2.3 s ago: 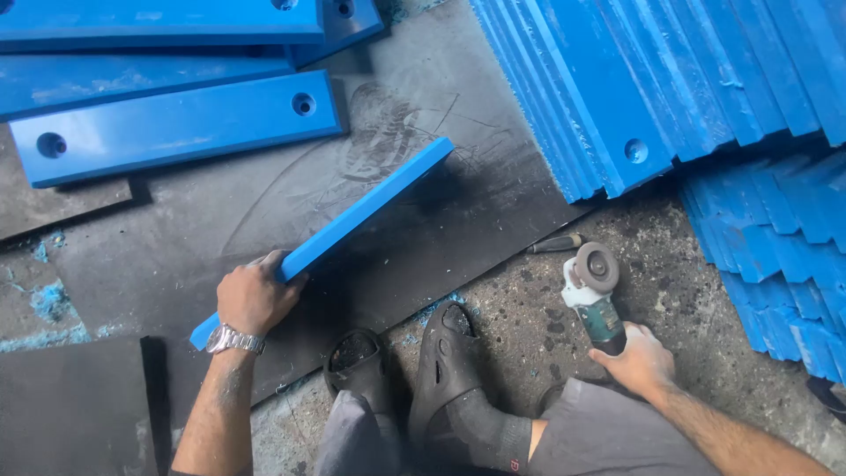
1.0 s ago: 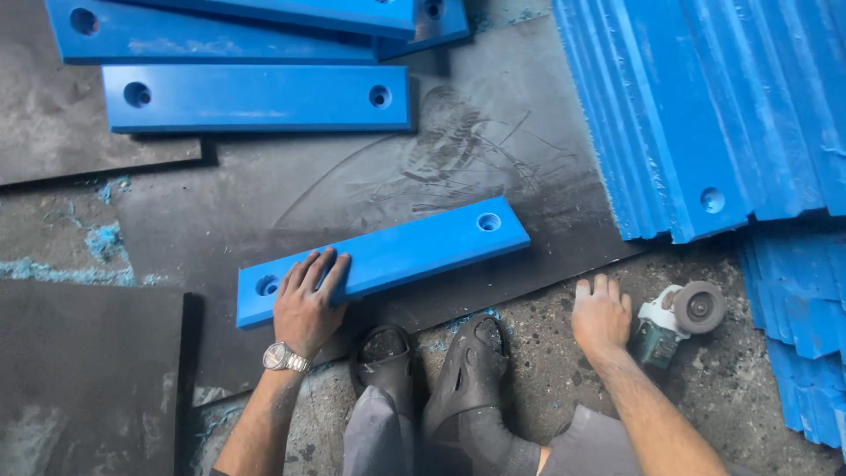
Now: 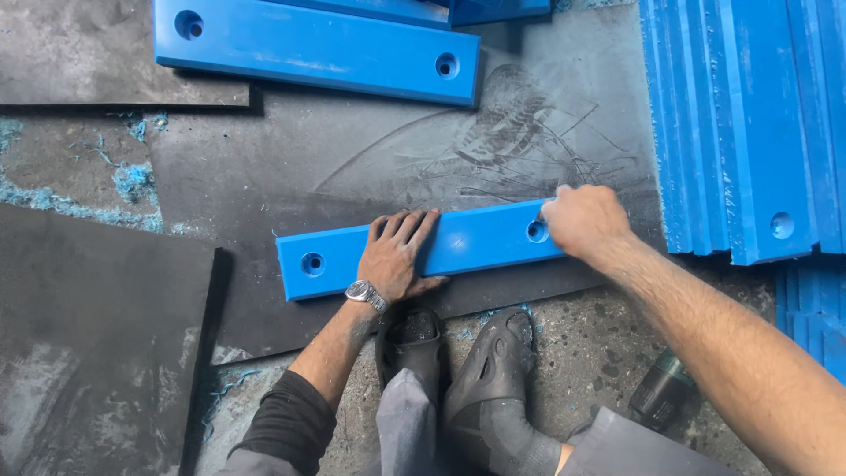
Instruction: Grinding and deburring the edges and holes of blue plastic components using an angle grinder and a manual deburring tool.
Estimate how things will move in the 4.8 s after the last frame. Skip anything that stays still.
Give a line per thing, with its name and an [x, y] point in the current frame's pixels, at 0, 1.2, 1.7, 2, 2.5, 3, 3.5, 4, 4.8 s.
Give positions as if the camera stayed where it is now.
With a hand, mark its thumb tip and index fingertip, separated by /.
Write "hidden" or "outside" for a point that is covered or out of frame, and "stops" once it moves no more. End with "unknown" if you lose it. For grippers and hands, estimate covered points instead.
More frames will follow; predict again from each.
blue plastic plate with two holes: [426, 247] [421, 248] [470, 248] [515, 238] [507, 245] [505, 245] [504, 240] [521, 231] [461, 275]
manual deburring tool: [553, 212] [572, 239] [563, 296] [494, 268] [423, 256] [443, 275] [493, 271] [545, 267] [544, 284]
left hand: [445, 284]/[433, 209] [427, 285]/[425, 213] [389, 297]/[370, 232] [412, 299]/[394, 229] [400, 306]/[377, 237] [403, 305]/[379, 239] [400, 301]/[378, 237] [422, 293]/[404, 226] [351, 357]/[341, 269]
right hand: [559, 220]/[561, 218] [567, 239]/[582, 239] [553, 303]/[553, 285] [486, 280]/[480, 258] [419, 266]/[414, 253] [433, 286]/[446, 287] [410, 251]/[414, 243] [540, 266]/[537, 260] [552, 250]/[554, 257]

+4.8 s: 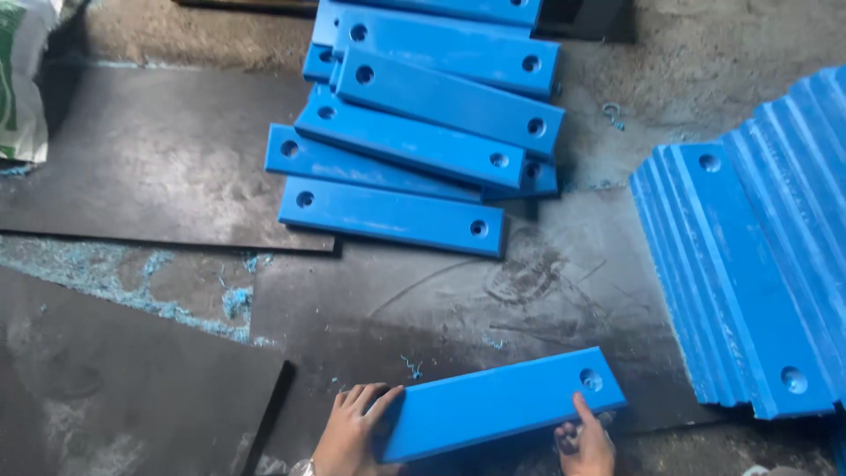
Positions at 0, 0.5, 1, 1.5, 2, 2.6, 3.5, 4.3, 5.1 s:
blue plastic plate with two holes: [496, 405] outside hidden hidden hidden hidden hidden hidden hidden
blue plastic plate with two holes: [751, 271] [751, 271] [751, 271] [722, 282] [706, 280] [630, 334] [481, 386] [483, 381] [481, 374]
manual deburring tool: [576, 431] [778, 101] [603, 441] [740, 374] [711, 376] [680, 390] [604, 390] [607, 386] [587, 370]
left hand: [397, 465]/[400, 381] [512, 77]/outside [497, 387]/[488, 359] [508, 427]/[506, 400] [531, 441]/[525, 417] [513, 422]/[506, 402] [454, 419]/[443, 386] [494, 418]/[496, 350] [492, 413]/[493, 347]
right hand: [580, 393]/[582, 402] [758, 73]/[712, 68] [590, 432]/[588, 449] [705, 377]/[762, 371] [678, 387]/[751, 367] [631, 412]/[690, 387] [595, 396]/[606, 382] [602, 390]/[616, 391] [586, 374]/[598, 370]

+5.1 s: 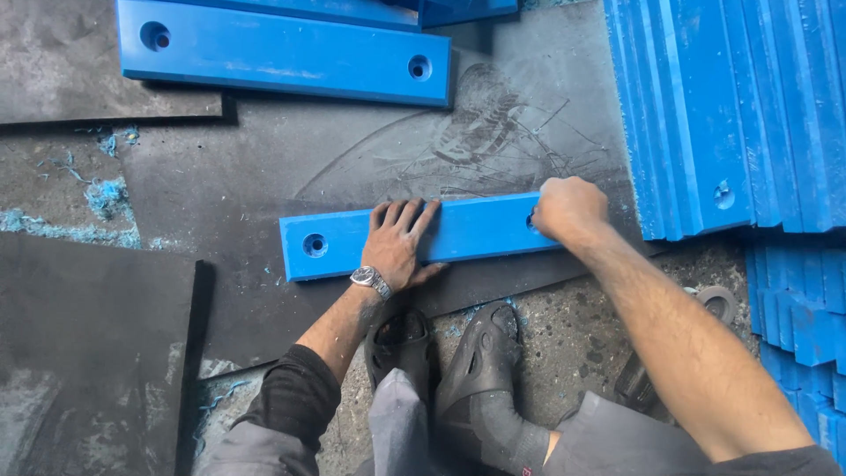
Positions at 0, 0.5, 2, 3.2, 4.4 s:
blue plastic plate with two holes: [423, 233] [427, 239] [497, 242] [506, 230] [418, 236]
angle grinder: [674, 344] [674, 344] [674, 344] [674, 344] [658, 307]
manual deburring tool: [539, 212] [620, 250] [397, 286] [524, 356] [524, 356]
left hand: [439, 270]/[435, 200] [336, 286]/[310, 216] [400, 298]/[373, 235] [454, 294]/[460, 223] [383, 257]/[375, 228]
right hand: [538, 215]/[551, 210] [610, 259]/[611, 244] [399, 292]/[416, 289] [540, 357]/[559, 347] [643, 340]/[637, 309]

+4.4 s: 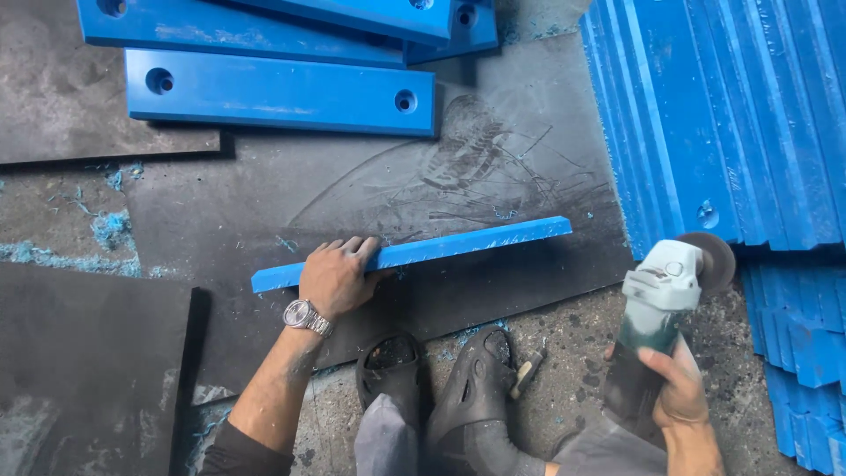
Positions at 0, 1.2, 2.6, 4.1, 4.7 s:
blue plastic plate with two holes: [416, 253] [417, 249] [418, 249] [474, 241] [472, 243]
angle grinder: [657, 317] [607, 278] [590, 276] [565, 299] [565, 300]
left hand: [382, 274]/[374, 246] [379, 269]/[373, 242] [378, 270]/[371, 247] [335, 280]/[342, 249] [334, 278]/[342, 250]
right hand: [644, 351]/[637, 320] [597, 284]/[594, 275] [578, 278]/[575, 272] [555, 295]/[551, 292] [554, 303]/[548, 295]

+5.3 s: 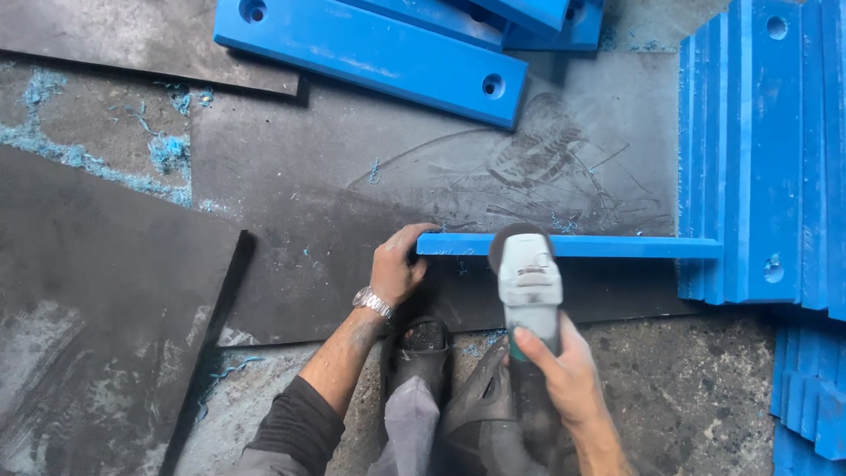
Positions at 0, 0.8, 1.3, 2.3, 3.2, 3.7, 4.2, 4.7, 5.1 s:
blue plastic plate with two holes: [568, 246] [574, 251] [569, 250] [570, 252] [571, 251] [507, 239] [510, 249] [508, 247] [505, 230]
angle grinder: [531, 317] [478, 314] [572, 337] [619, 338] [604, 337] [640, 344] [561, 335] [709, 342] [697, 355]
left hand: [422, 255]/[435, 229] [424, 257]/[433, 229] [426, 256]/[435, 230] [430, 256]/[439, 235] [427, 256]/[438, 234] [368, 253]/[374, 224] [428, 253]/[440, 234] [434, 255]/[442, 233] [377, 252]/[366, 228]
right hand: [525, 330]/[524, 312] [474, 332]/[482, 313] [568, 338]/[558, 326] [619, 342]/[598, 332] [608, 345]/[583, 331] [653, 361]/[627, 336] [554, 345]/[545, 321] [714, 340]/[682, 329] [697, 374]/[668, 342]

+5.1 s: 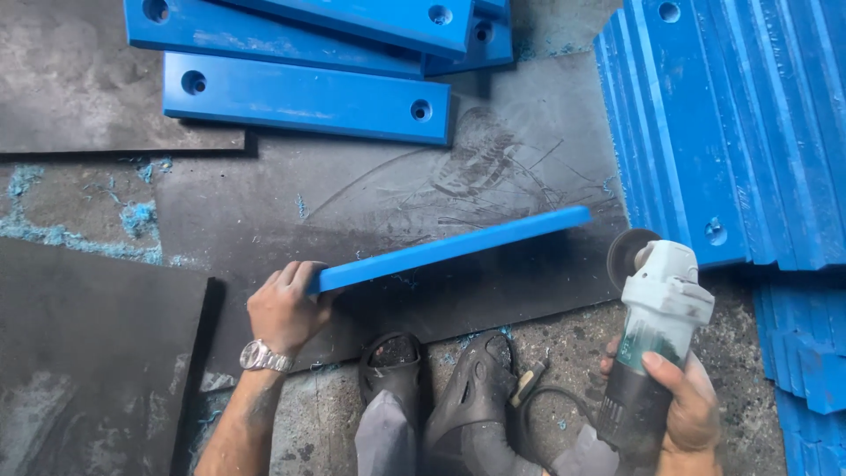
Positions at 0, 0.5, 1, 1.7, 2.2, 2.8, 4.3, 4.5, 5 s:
blue plastic plate with two holes: [452, 249] [446, 291] [641, 395] [635, 391] [612, 379] [616, 386] [635, 389] [628, 380] [632, 380]
angle grinder: [654, 338] [715, 424] outside outside outside outside outside outside outside
left hand: [335, 288]/[320, 267] [397, 327]/[382, 273] [628, 421]/[694, 401] [618, 412]/[692, 399] [624, 419]/[689, 400] [629, 425]/[688, 405] [637, 446]/[697, 410] [635, 436]/[692, 400] [642, 450]/[703, 415]
right hand: [655, 357]/[629, 331] [708, 456]/[681, 388] outside outside outside outside outside outside outside

